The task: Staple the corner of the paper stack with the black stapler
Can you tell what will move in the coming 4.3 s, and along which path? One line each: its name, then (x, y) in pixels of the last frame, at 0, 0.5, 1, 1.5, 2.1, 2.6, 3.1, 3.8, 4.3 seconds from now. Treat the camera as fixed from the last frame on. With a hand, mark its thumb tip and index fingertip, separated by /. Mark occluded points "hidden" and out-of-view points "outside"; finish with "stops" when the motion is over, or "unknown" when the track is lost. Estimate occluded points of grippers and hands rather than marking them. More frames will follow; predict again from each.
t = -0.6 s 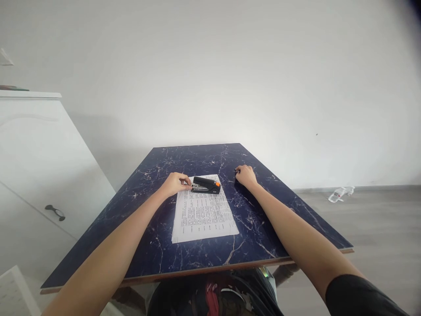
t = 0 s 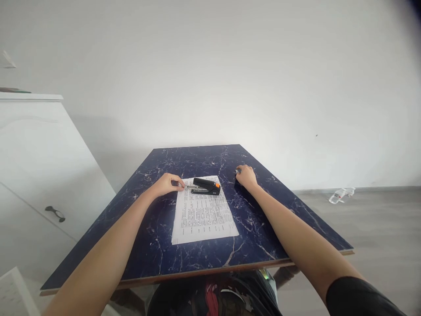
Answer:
black stapler with orange button: (206, 186) (206, 186) (206, 187) (208, 187) (206, 186) (204, 187) (223, 180) (221, 186) (222, 191)
stack of printed paper: (203, 209) (203, 209) (203, 209) (203, 209) (205, 209) (205, 207) (181, 191) stops
left hand: (184, 189)/(185, 187) (189, 188)/(187, 186) (195, 187)/(194, 184) (188, 181)/(186, 181) (186, 184)/(185, 184) (188, 182)/(186, 178) (169, 169)/(170, 168) (172, 177)/(176, 172) (173, 176)/(176, 169)
right hand: (239, 172)/(236, 169) (202, 191)/(203, 186) (202, 190)/(203, 185) (212, 171)/(208, 180) (203, 184)/(205, 187) (206, 187)/(202, 184) (221, 177)/(219, 176) (220, 185)/(217, 184) (218, 190)/(215, 190)

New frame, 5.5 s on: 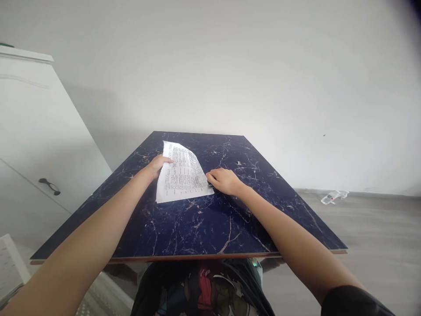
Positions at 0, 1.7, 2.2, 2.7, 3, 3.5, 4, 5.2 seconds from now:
black stapler with orange button: (218, 183) (202, 177) (247, 195) (250, 200) (222, 193) (163, 191) (194, 193) (204, 177)
stack of printed paper: (182, 174) (196, 182) (237, 198) (239, 199) (213, 194) (156, 196) (187, 195) (204, 193)
right hand: (208, 175)/(215, 185) (203, 182)/(203, 176) (245, 198)/(247, 194) (223, 166)/(231, 160) (204, 163)/(214, 157) (154, 161)/(159, 155) (181, 171)/(176, 167) (207, 178)/(200, 170)

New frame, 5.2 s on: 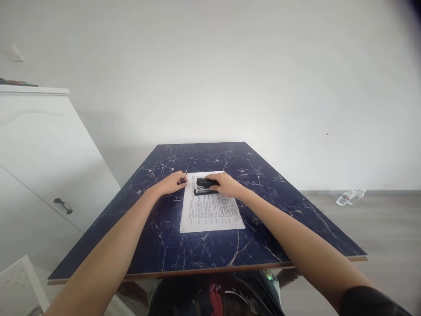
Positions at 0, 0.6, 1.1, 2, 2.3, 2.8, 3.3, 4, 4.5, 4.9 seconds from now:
black stapler with orange button: (208, 186) (208, 184) (209, 185) (204, 177) (212, 174) (207, 186) stops
left hand: (187, 184)/(187, 184) (174, 173)/(176, 169) (183, 165)/(192, 174) (189, 174)/(192, 174) (185, 172)/(185, 171) (203, 178)/(199, 174) (174, 166)/(175, 160) (171, 175)/(174, 173) (179, 171)/(182, 170) (195, 183)/(198, 181)
right hand: (211, 187)/(204, 179) (216, 175)/(212, 178) (221, 182)/(214, 176) (209, 183)/(197, 182) (213, 178)/(209, 172) (207, 181)/(202, 177) (233, 171)/(231, 171) (238, 172)/(235, 173) (234, 167)/(228, 167) (219, 174)/(212, 177)

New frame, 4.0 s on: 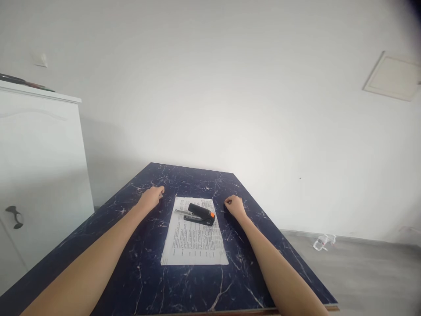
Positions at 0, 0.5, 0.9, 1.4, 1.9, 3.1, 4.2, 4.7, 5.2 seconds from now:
left hand: (161, 197)/(164, 195) (172, 194)/(174, 193) (187, 209)/(189, 207) (184, 215)/(185, 213) (184, 214)/(186, 212) (183, 213)/(186, 213) (182, 214)/(184, 213) (184, 201)/(184, 199) (188, 209)/(186, 208)
right hand: (227, 203)/(224, 203) (225, 198)/(219, 197) (211, 203)/(204, 205) (209, 206)/(202, 208) stops

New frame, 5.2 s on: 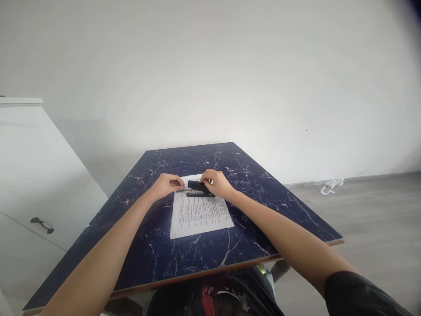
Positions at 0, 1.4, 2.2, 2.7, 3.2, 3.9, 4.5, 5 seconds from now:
black stapler with orange button: (200, 189) (200, 188) (200, 189) (200, 189) (199, 188) (199, 189) (215, 174) (217, 180)
stack of printed paper: (199, 206) (199, 206) (199, 206) (199, 206) (199, 206) (199, 206) (201, 205) (182, 189)
left hand: (185, 188)/(184, 187) (183, 178)/(184, 178) (187, 192)/(188, 191) (179, 193)/(181, 191) (186, 190)/(188, 184) (186, 185)/(188, 184) (179, 185)/(175, 184) (163, 167)/(163, 163)
right hand: (207, 181)/(200, 184) (207, 181)/(200, 184) (206, 181)/(200, 184) (204, 180)/(200, 182) (194, 188)/(196, 187) (199, 175)/(198, 185) (213, 175)/(212, 171) (213, 182)/(210, 178)

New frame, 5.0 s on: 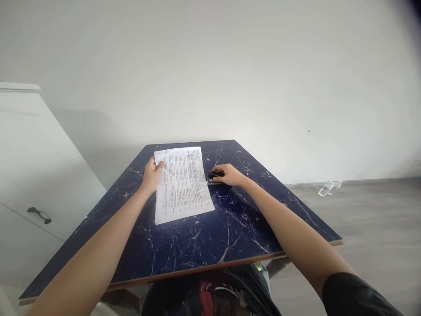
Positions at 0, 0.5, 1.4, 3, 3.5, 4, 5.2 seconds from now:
black stapler with orange button: (218, 177) (216, 186) (212, 188) (203, 181) (202, 189) (249, 198) (172, 203)
stack of printed paper: (182, 184) (177, 182) (178, 180) (182, 195) (190, 201) (231, 201) (157, 212)
left hand: (164, 162)/(163, 158) (159, 162)/(159, 158) (159, 161)/(159, 159) (168, 180)/(163, 174) (167, 173)/(159, 171) (162, 168)/(158, 170) (144, 164)/(149, 167)
right hand: (214, 179)/(211, 175) (213, 189)/(209, 185) (200, 179)/(209, 188) (200, 181)/(203, 180) (202, 192)/(202, 187) (242, 169)/(239, 163) (155, 190)/(145, 187)

